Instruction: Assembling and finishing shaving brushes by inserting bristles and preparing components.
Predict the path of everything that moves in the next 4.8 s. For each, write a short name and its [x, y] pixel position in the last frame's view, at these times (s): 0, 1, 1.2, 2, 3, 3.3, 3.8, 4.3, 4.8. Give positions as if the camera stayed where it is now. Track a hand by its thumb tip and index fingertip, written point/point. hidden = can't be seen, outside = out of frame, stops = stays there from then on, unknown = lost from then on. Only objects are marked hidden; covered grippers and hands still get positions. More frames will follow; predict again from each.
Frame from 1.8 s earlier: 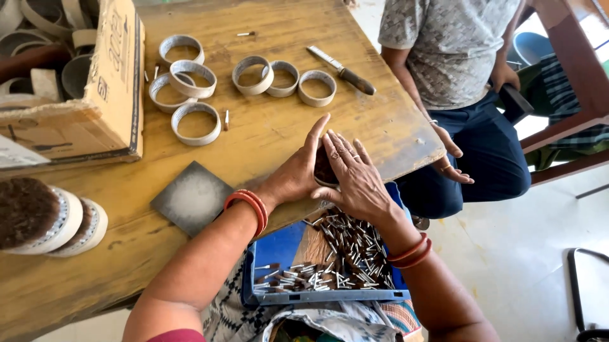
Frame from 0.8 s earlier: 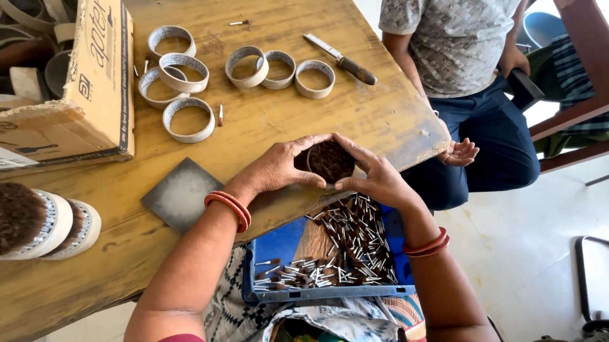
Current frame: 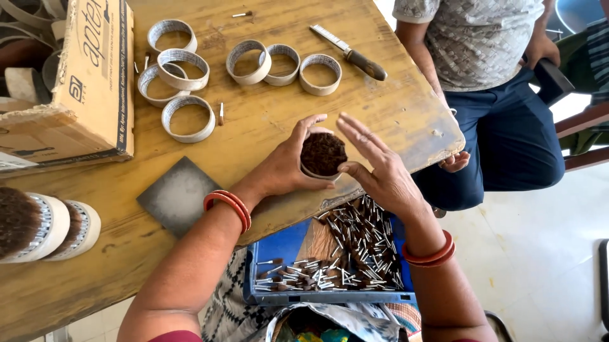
left hand: [334, 187]/[322, 111] [329, 186]/[318, 112] [324, 182]/[327, 129] [310, 173]/[310, 131] [336, 183]/[339, 128] [337, 183]/[338, 126] [337, 189]/[331, 114] [335, 194]/[320, 107] [331, 183]/[312, 99]
right hand: [339, 170]/[342, 121] [342, 163]/[348, 113] [337, 177]/[334, 123] [336, 187]/[337, 140] [342, 178]/[331, 154] [341, 178]/[329, 156] [348, 180]/[340, 149] [322, 189]/[342, 121] [304, 196]/[321, 124]

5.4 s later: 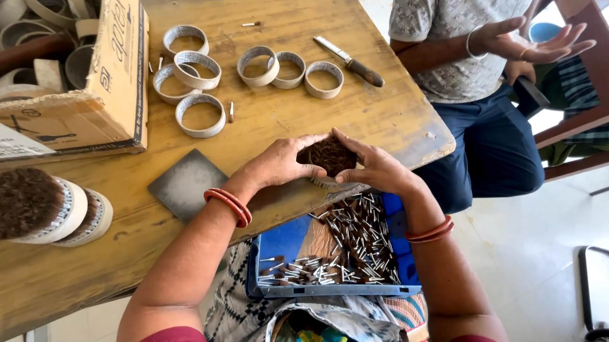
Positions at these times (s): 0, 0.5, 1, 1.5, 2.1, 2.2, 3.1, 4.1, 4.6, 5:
ring packed with brown bristle tufts: [328, 158] [324, 167] [326, 157] [326, 160] [317, 163] [320, 164] [320, 161] [320, 165] [167, 183] [175, 205]
blue plastic crate of small brushes: [332, 245] [332, 245] [332, 245] [332, 245] [332, 245] [332, 245] [332, 245] [332, 245] [332, 245] [339, 257]
left hand: [323, 178]/[327, 135] [318, 190]/[316, 136] [309, 183]/[319, 136] [305, 182]/[313, 131] [295, 182]/[315, 131] [295, 179]/[315, 127] [300, 180]/[312, 129] [318, 195]/[313, 142] [201, 195]/[150, 166] [201, 214]/[153, 186]
right hand: [336, 181]/[334, 129] [327, 194]/[332, 135] [326, 190]/[328, 135] [330, 184]/[328, 136] [319, 194]/[322, 133] [318, 194]/[320, 133] [319, 192]/[325, 135] [327, 196]/[327, 145] [310, 238]/[302, 202] [323, 192]/[326, 176]

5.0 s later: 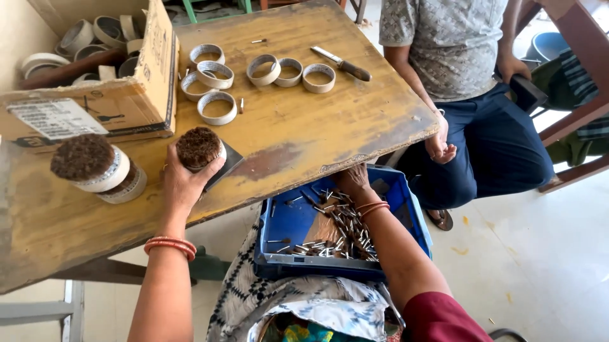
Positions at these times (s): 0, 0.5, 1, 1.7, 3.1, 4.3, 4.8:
ring packed with brown bristle tufts: [201, 150] [205, 143] [204, 138] [201, 137] [203, 135] [204, 136] [216, 147]
blue plastic crate of small brushes: [341, 224] [352, 234] [351, 227] [351, 227] [353, 227] [354, 224] [342, 227]
left hand: [220, 157]/[186, 136] [225, 152]/[193, 129] [224, 150]/[192, 126] [222, 149]/[187, 127] [224, 146]/[188, 127] [225, 150]/[187, 128] [232, 162]/[206, 135]
right hand: [327, 171]/[331, 159] [347, 194]/[361, 163] [402, 158]/[420, 149] [402, 157]/[448, 137] [363, 173]/[359, 165] [356, 184]/[369, 159] [345, 184]/[356, 162]

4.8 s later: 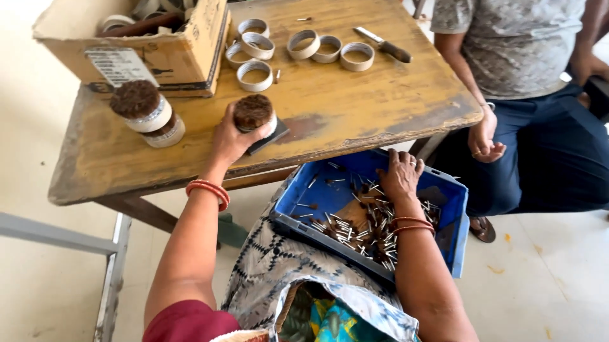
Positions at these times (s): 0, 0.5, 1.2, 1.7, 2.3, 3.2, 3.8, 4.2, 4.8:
ring packed with brown bristle tufts: [255, 115] [259, 119] [255, 110] [246, 94] [262, 97] [258, 115] [242, 86] [251, 119] [248, 95]
left hand: [269, 130]/[247, 103] [271, 131]/[248, 87] [271, 126]/[248, 90] [272, 129]/[241, 82] [280, 120]/[252, 69] [274, 132]/[246, 97] [272, 123]/[240, 79] [270, 131]/[235, 96] [268, 122]/[235, 76]
right hand: [377, 171]/[391, 149] [385, 170]/[396, 147] [386, 174]/[399, 151] stops

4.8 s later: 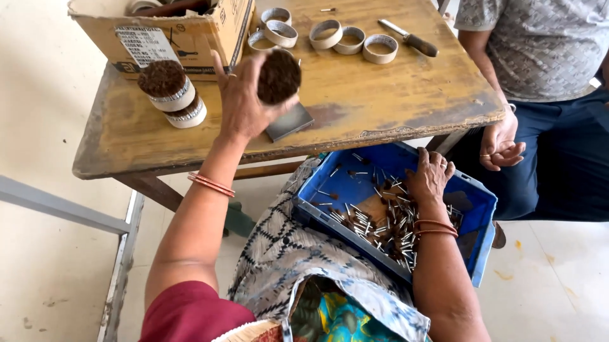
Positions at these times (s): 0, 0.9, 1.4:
ring packed with brown bristle tufts: [278, 78] [286, 104] [274, 94]
left hand: [295, 107]/[267, 58] [299, 115]/[275, 79] [290, 110]/[257, 74]

